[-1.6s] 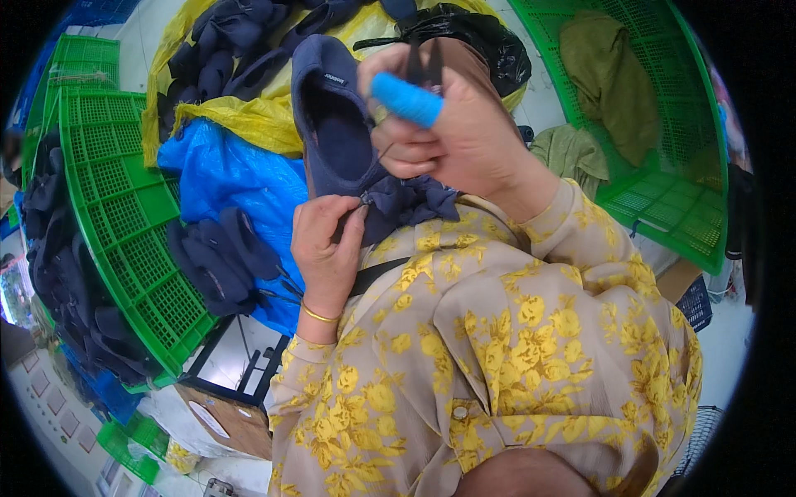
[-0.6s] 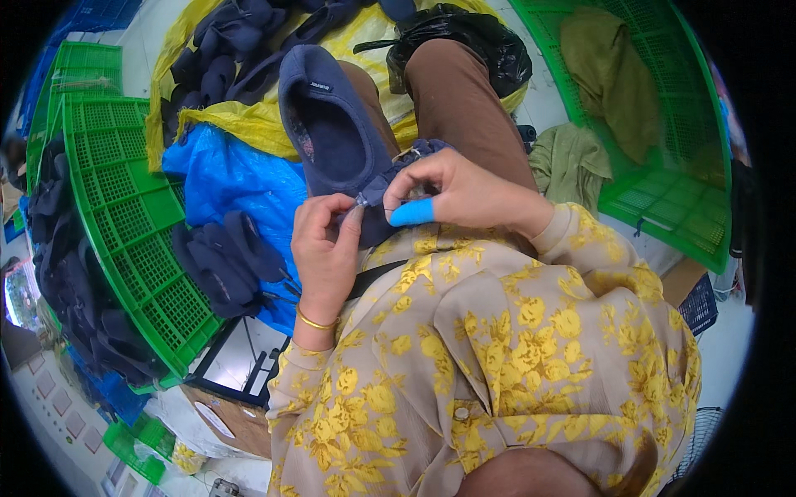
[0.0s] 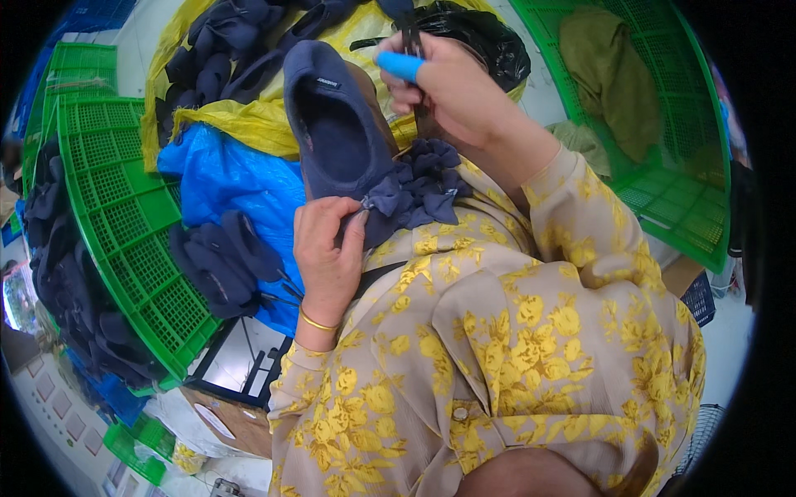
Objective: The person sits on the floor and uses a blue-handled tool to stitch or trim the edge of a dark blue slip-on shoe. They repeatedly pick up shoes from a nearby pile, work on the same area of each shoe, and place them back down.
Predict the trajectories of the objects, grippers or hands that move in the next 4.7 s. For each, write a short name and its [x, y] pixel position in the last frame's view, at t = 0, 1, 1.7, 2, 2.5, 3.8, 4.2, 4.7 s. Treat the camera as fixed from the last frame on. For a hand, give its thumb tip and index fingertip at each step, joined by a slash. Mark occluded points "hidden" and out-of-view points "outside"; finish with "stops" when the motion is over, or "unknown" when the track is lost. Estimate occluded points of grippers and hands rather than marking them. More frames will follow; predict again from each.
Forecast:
black thread snips: [415, 68] [437, 108] [402, 212] [402, 214] [390, 165] [386, 215] [384, 205] [392, 159]
sewing needle with thread: [374, 60] hidden [374, 202] [374, 202] hidden hidden hidden hidden
right hand: [383, 58]/[378, 62] [402, 121]/[392, 115] [422, 205]/[387, 195] [411, 211]/[400, 202] [395, 219]/[392, 210] [392, 213]/[378, 196] [388, 206]/[373, 185] [375, 203]/[360, 185]

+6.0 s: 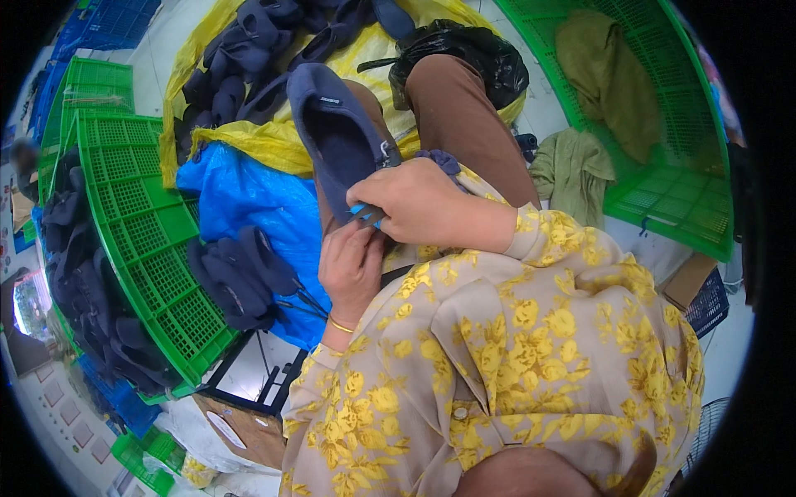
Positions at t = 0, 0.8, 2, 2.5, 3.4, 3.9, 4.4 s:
navy slip-on shoe with bow: [346, 155] [345, 156] [380, 186] [376, 206] [396, 170] [391, 159] [391, 159]
black thread snips: [389, 159] [383, 157] [412, 233] [414, 210] [446, 163] [459, 189] [534, 169]
sewing needle with thread: hidden hidden hidden hidden hidden [403, 208] [504, 165]
left hand: [376, 236]/[371, 227] [377, 232]/[373, 224] [374, 230]/[379, 228] [368, 156]/[357, 172] [227, 165]/[238, 141] [277, 158]/[276, 155] [242, 141]/[247, 140]
right hand: [379, 210]/[364, 200] [386, 212]/[373, 204] [422, 238]/[389, 212] [412, 256]/[394, 247] [440, 177]/[419, 171] [451, 229]/[420, 211] [515, 162]/[513, 159]

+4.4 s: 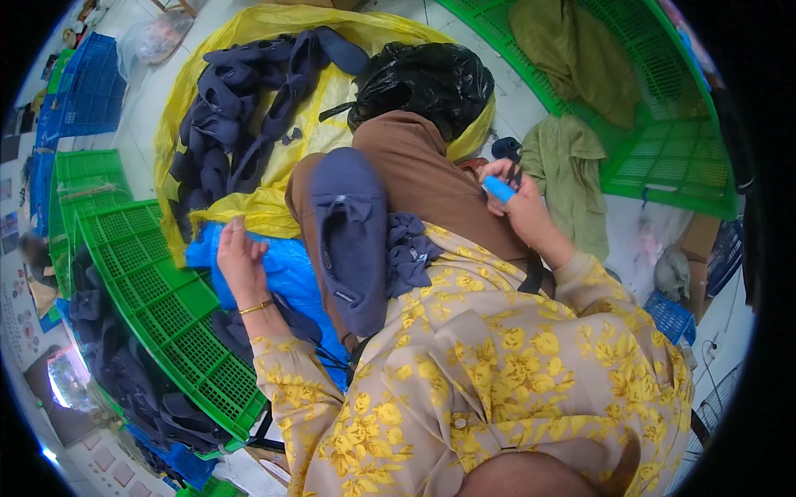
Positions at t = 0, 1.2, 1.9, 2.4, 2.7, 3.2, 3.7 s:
navy slip-on shoe with bow: [351, 239] [375, 226] [387, 229] [385, 223] [388, 225] [405, 206] [394, 232]
black thread snips: [511, 181] hidden [438, 169] [426, 172] [450, 189] [490, 174] [417, 202]
sewing needle with thread: [481, 186] hidden [390, 176] [420, 174] [436, 173] [461, 172] [389, 204]
left hand: [238, 221]/[242, 217] [363, 198]/[358, 197] [357, 196]/[357, 192] [359, 191]/[360, 191] [361, 193]/[362, 192] [393, 218]/[377, 192] [360, 195]/[365, 192]
right hand: [491, 180]/[488, 178] [662, 215]/[661, 219] [401, 185]/[389, 186] [406, 214]/[411, 207] [427, 227]/[440, 224] [473, 173]/[472, 163] [407, 211]/[407, 208]

